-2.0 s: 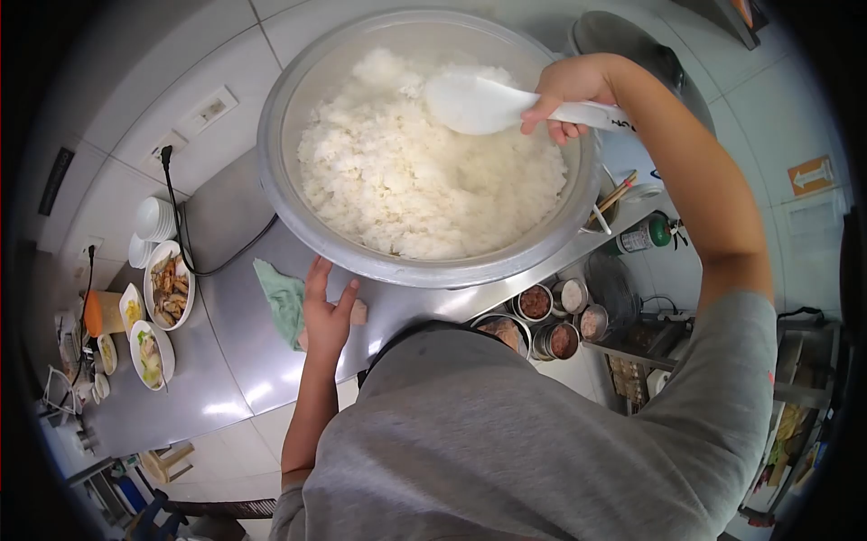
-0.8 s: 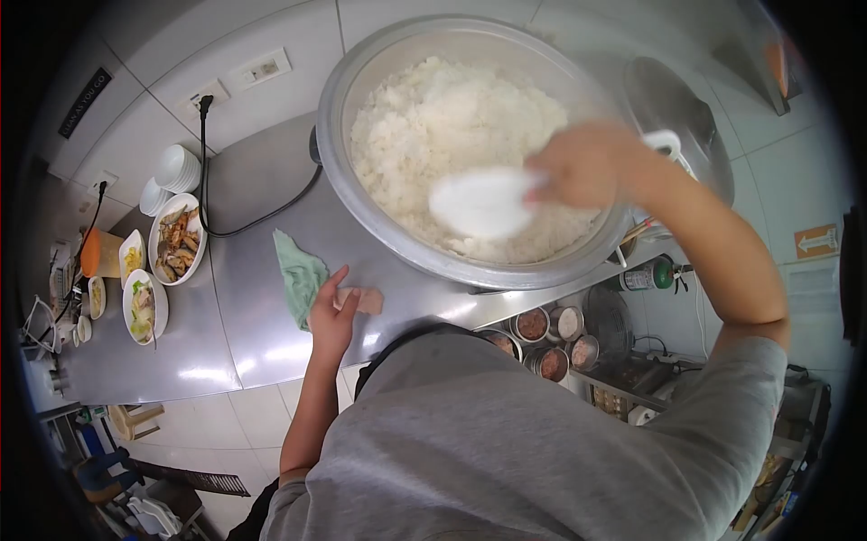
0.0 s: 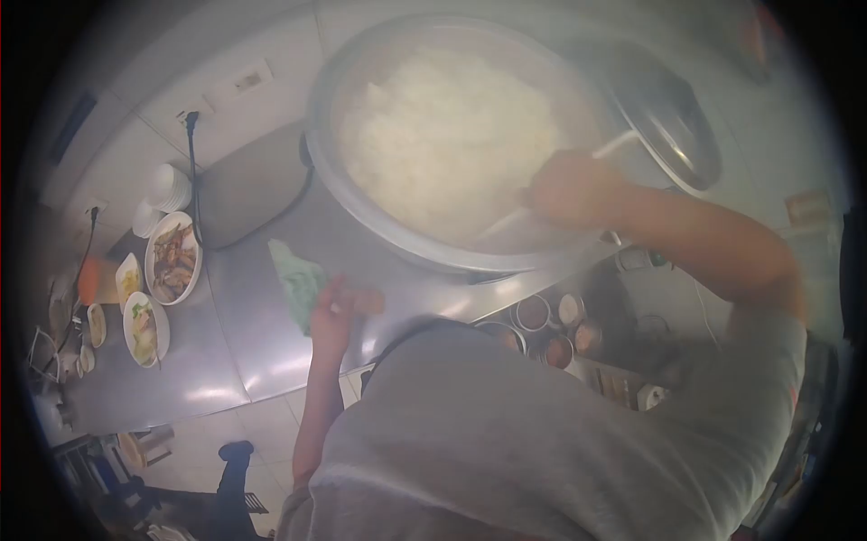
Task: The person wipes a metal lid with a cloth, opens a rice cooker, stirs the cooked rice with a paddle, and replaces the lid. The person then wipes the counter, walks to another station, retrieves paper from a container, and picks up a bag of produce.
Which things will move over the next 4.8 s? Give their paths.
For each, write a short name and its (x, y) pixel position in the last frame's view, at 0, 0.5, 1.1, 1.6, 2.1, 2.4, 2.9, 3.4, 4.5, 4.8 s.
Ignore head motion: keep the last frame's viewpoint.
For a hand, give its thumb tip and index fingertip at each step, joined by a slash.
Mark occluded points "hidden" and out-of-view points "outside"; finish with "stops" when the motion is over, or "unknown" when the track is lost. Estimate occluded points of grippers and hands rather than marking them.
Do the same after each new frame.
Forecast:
white plastic rice paddle: (531, 210) (478, 150) hidden hidden (616, 183) (610, 187) (601, 194) (593, 200) (564, 64) (465, 37)
left hand: (350, 294)/(341, 275) (345, 299)/(337, 277) (334, 305)/(326, 286) (345, 282)/(330, 264) (357, 277)/(336, 259) (347, 282)/(326, 267) (341, 292)/(313, 274) (412, 255)/(345, 189) (396, 266)/(349, 195) (397, 258)/(355, 209)
right hand: (543, 214)/(545, 199) (481, 158)/(481, 134) (515, 145)/(536, 122) (616, 197)/(623, 190) (632, 205)/(634, 181) (639, 143)/(632, 117) (566, 106)/(566, 105) (600, 186)/(610, 192) (565, 65)/(568, 62) (461, 48)/(460, 50)

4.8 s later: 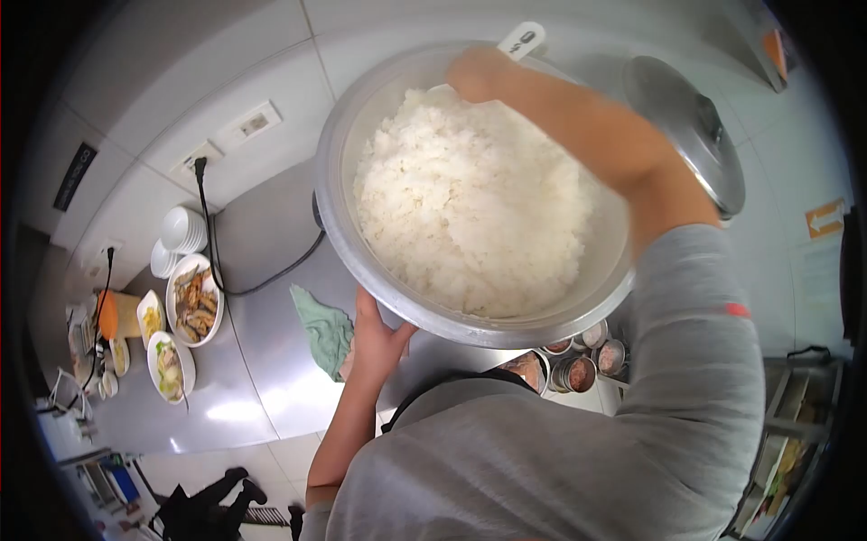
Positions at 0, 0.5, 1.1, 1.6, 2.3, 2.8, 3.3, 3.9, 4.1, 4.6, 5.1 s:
white plastic rice paddle: (481, 72) (426, 87) (406, 153) (387, 102) (526, 122) (557, 112) (445, 110) (451, 108) (560, 111) (541, 160) (542, 208)
left hand: (421, 321)/(376, 272) (412, 320)/(366, 273) (384, 304)/(342, 277) (410, 344)/(371, 322) (443, 342)/(401, 305) (421, 344)/(388, 314) (357, 367)/(332, 348) (307, 348)/(292, 324) (300, 348)/(286, 324) (297, 347)/(285, 323) (313, 345)/(300, 321)
right hand: (478, 85)/(477, 86) (431, 90)/(434, 90) (401, 184)/(403, 183) (395, 112)/(394, 110) (528, 145)/(532, 138) (547, 139)/(545, 132) (473, 123)/(472, 120) (467, 119)/(470, 116) (542, 126)/(544, 125) (544, 171)/(551, 168) (551, 220)/(551, 214)

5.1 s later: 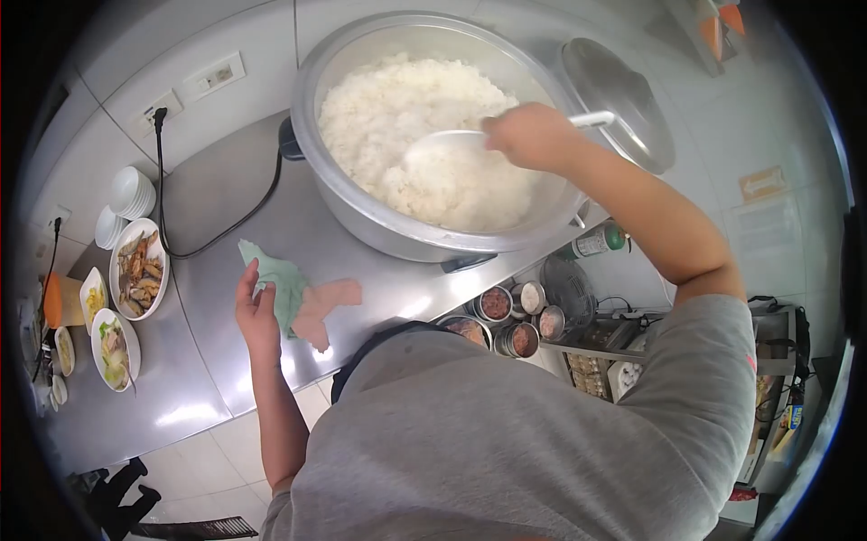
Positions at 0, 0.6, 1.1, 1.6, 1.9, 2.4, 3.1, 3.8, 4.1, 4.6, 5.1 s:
white plastic rice paddle: (493, 138) (586, 156) (650, 170) (585, 210) (585, 210) (585, 210) (585, 210) (585, 210) hidden hidden hidden
round metal rice cooker lid: (616, 104) (616, 104) (616, 104) (615, 112) (607, 105) (556, 67) (458, 104) (460, 89) (460, 89) hidden hidden
green and pink cleaning cloths: (290, 293) (292, 285) (296, 284) (303, 281) (292, 288) (288, 291) (179, 416) (282, 313) (244, 384) (118, 456) (89, 453)
left hand: (268, 286)/(255, 263) (312, 295)/(289, 285) (310, 295)/(288, 284) (314, 294)/(292, 285) (310, 297)/(288, 289) (323, 286)/(288, 275) (183, 395)/(169, 402) (276, 460)/(247, 445) (234, 498)/(216, 492) outside outside
right hand: (503, 144)/(502, 141) (601, 161)/(602, 155) (652, 174)/(651, 171) (645, 107)/(648, 103) (633, 85)/(636, 82) (616, 52)/(615, 29) (495, 107)/(502, 64) (275, 324)/(275, 284) (259, 393)/(228, 365) (130, 462)/(111, 445) (100, 473)/(88, 467)

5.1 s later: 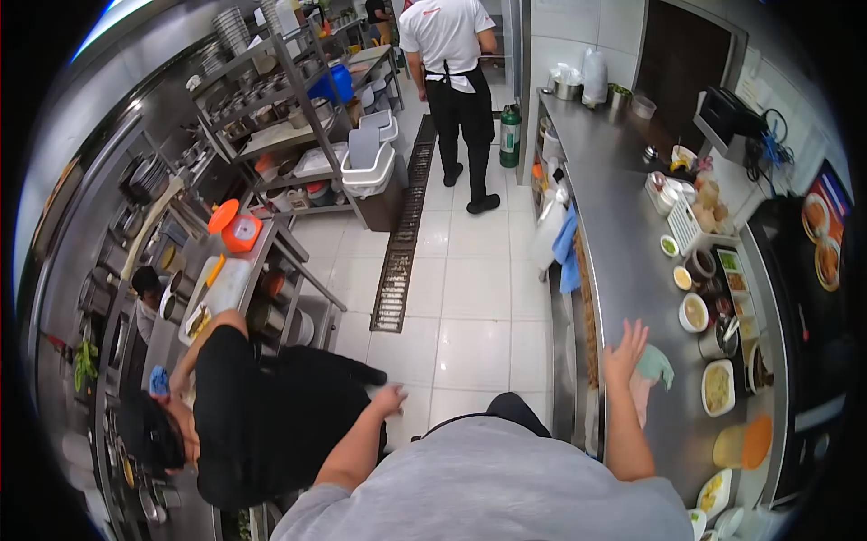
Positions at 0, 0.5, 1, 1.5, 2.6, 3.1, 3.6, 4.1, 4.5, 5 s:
left hand: (407, 397)/(401, 392) (399, 337)/(393, 340) (436, 191)/(432, 193) (450, 183)/(447, 191) (357, 42)/(352, 43) (300, 37)/(294, 41) (302, 39)/(296, 43) (294, 42)/(289, 45) (298, 34)/(290, 35) (302, 32)/(296, 36)
right hand: (612, 345)/(629, 323) (517, 198)/(515, 188) (535, 161)/(538, 158) (488, 90)/(485, 90) (428, 66)/(427, 67) (415, 78)/(416, 80) (359, 55)/(357, 57) (357, 55)/(354, 57) (356, 53)/(353, 55) (353, 50)/(349, 52)

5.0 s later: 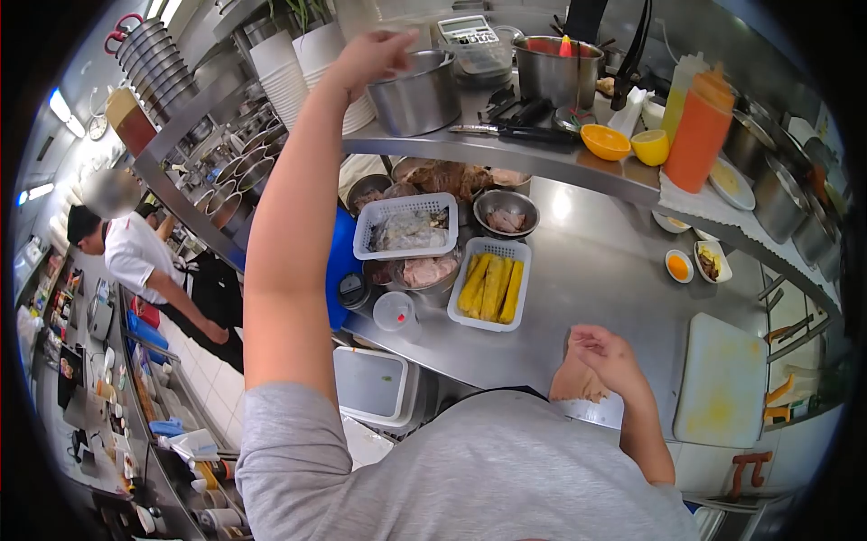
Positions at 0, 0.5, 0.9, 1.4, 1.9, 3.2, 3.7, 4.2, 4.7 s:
white paper napkin: (413, 62) (419, 65) (416, 52) (687, 281) (651, 323) (519, 396) (582, 354) hidden hidden
wrapped bundle of green onions: (303, 11) (303, 11) (303, 11) (303, 11) (303, 11) (303, 11) (303, 11) (303, 11) outside
left hand: (414, 42)/(405, 45) (407, 66)/(412, 69) (391, 52)/(396, 50) (600, 269)/(596, 218) (564, 311)/(577, 274) (524, 372)/(540, 375) (560, 283)/(586, 290) (380, 47)/(382, 34) outside
right hand: (578, 351)/(576, 332) (579, 349)/(577, 330) (582, 345)/(581, 325) (732, 319)/(722, 284) (711, 302)/(710, 274) (656, 312)/(680, 269) (662, 263)/(681, 225) (583, 273)/(584, 252) (545, 195)/(545, 165)

